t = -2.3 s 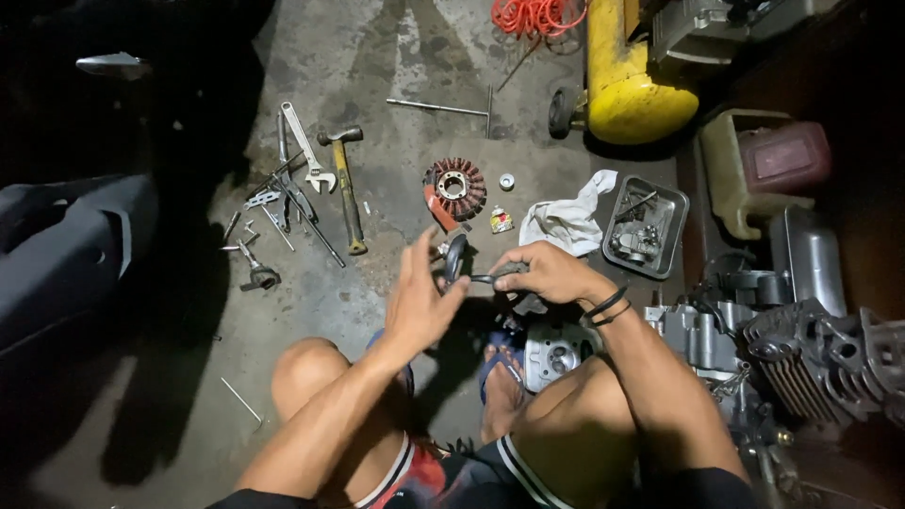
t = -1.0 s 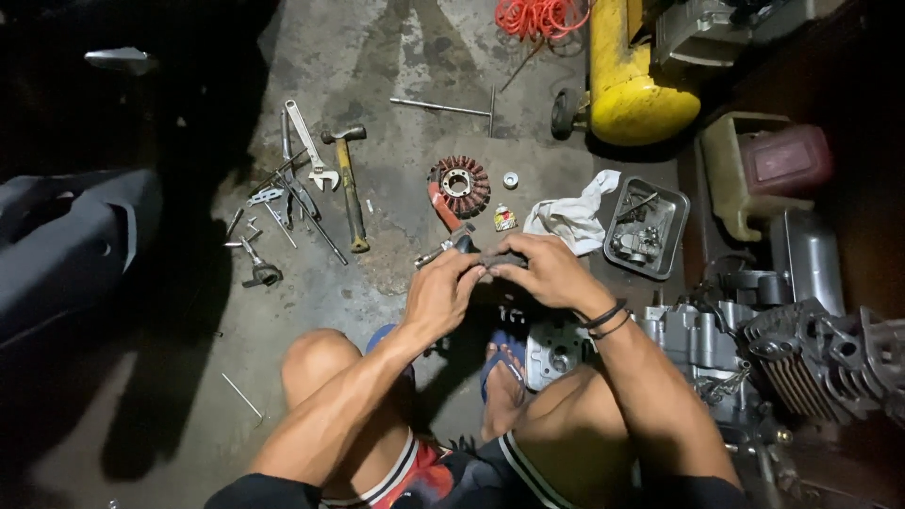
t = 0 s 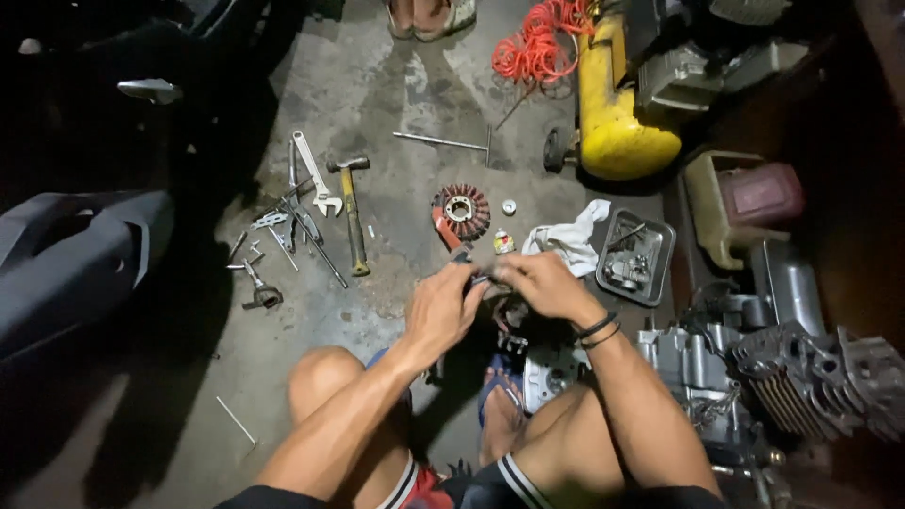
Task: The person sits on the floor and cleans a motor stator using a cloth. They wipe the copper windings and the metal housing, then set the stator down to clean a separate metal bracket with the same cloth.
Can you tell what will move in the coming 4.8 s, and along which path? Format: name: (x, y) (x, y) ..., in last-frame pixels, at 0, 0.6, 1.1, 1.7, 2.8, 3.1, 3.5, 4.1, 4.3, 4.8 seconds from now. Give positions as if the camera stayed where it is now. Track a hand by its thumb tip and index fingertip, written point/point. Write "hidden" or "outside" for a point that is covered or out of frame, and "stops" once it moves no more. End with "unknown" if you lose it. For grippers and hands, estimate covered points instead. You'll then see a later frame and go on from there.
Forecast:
orange-sleeved wire with black pickup coil bracket: (474, 274) (479, 277) (471, 276) (468, 273) (468, 271) (467, 267) (468, 267) (472, 269) (483, 271) (496, 277)
dark grey cloth rag: (502, 274) (529, 290) (500, 270) (500, 275) (494, 271) (497, 283) (490, 276) (507, 280) (519, 280) (527, 278)
left hand: (484, 287)/(479, 274) (462, 273)/(471, 264) (477, 293)/(474, 264) (480, 276)/(482, 281) (480, 279)/(480, 290) (473, 276)/(474, 289) (475, 278)/(471, 290) (474, 276)/(472, 288) (473, 275)/(471, 287) (490, 296)/(486, 267)
right hand: (499, 267)/(496, 267) (526, 251)/(526, 252) (495, 275)/(498, 271) (498, 286)/(496, 259) (486, 272)/(494, 270) (493, 267)/(491, 259) (487, 277)/(495, 277) (503, 283)/(519, 284) (520, 280)/(529, 280) (529, 277)/(524, 269)

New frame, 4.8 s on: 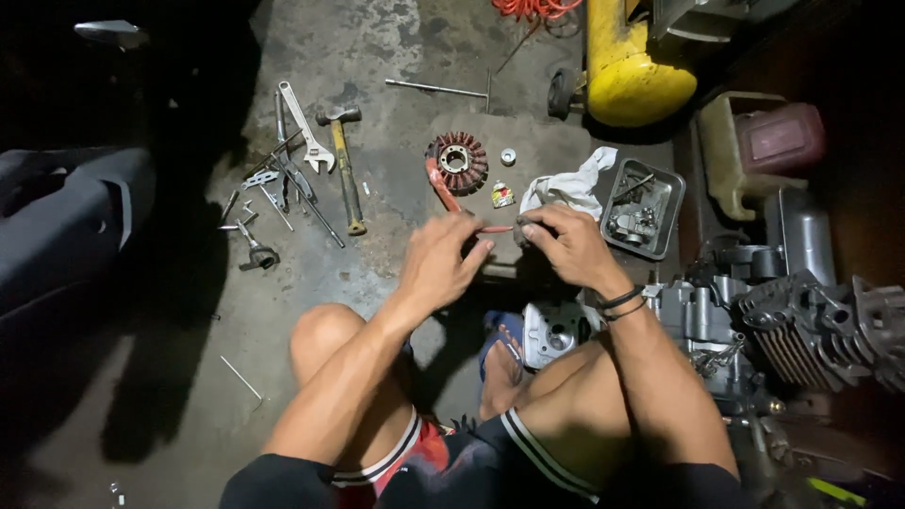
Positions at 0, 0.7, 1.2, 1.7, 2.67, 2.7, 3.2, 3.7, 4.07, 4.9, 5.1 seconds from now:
orange-sleeved wire with black pickup coil bracket: (492, 229) (471, 232) (474, 231) (491, 220) (480, 195) (479, 193) (490, 202) (495, 218) (482, 207) (492, 209) (498, 221)
dark grey cloth rag: (525, 230) (472, 206) (467, 207) (652, 165) (491, 236) (493, 231) (502, 238) (515, 216) (525, 223) (486, 244) (509, 207)
left hand: (486, 250)/(481, 219) (480, 241)/(478, 236) (477, 243)/(480, 236) (477, 242)/(478, 240) (471, 242)/(480, 221) (472, 243)/(481, 221) (477, 249)/(483, 222) (479, 253)/(488, 222) (482, 238)/(481, 218) (475, 241)/(488, 230) (476, 242)/(489, 232)
right hand: (527, 229)/(522, 222) (486, 232)/(483, 223) (491, 229)/(490, 220) (731, 152)/(726, 147) (488, 221)/(489, 213) (492, 216)/(493, 208) (497, 214)/(501, 206) (506, 199)/(511, 192) (548, 188)/(555, 182) (488, 223)/(490, 220) (510, 204)/(515, 198)

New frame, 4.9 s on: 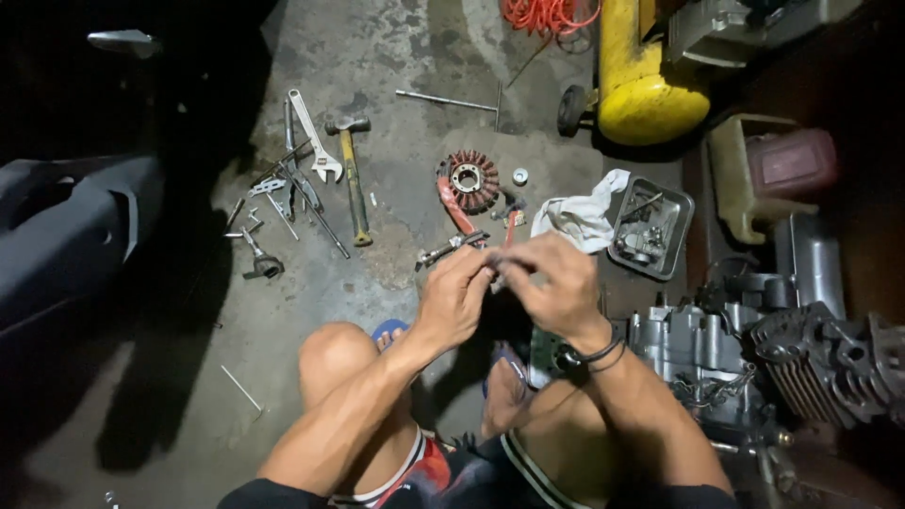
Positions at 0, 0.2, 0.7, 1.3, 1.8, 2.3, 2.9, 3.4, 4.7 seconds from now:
orange-sleeved wire with black pickup coil bracket: (509, 233) (515, 246) (513, 228) (519, 245) (503, 218) (488, 222) (495, 219) (493, 235) (535, 232)
dark grey cloth rag: (502, 269) (526, 230) (519, 245) (527, 251) (507, 247) (519, 234) (506, 247) (541, 245) (546, 253)
left hand: (491, 265)/(504, 254) (491, 266)/(505, 255) (495, 259)/(505, 251) (508, 271)/(513, 264) (515, 264)/(509, 250) (487, 249)/(492, 211) (491, 258)/(499, 233) (491, 259)/(499, 225) (516, 266)/(513, 261)
right hand: (505, 247)/(507, 245) (527, 227)/(532, 221) (522, 232)/(527, 225) (530, 218)/(535, 213) (510, 229)/(519, 218) (534, 218)/(543, 187) (494, 240)/(495, 232) (558, 228)/(556, 223) (560, 227)/(567, 190)

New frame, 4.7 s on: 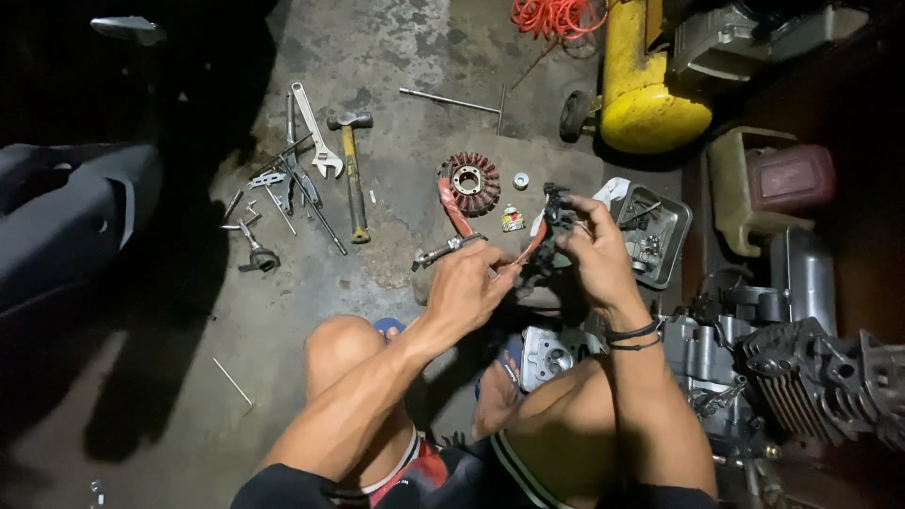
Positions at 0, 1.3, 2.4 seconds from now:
orange-sleeved wire with black pickup coil bracket: (534, 240) (502, 236) (499, 235)
dark grey cloth rag: (544, 262) (521, 240) (509, 255)
left hand: (515, 274)/(511, 268) (499, 264)/(501, 244) (495, 264)/(500, 227)
right hand: (560, 236)/(568, 200) (520, 230)/(522, 222) (499, 261)/(498, 254)

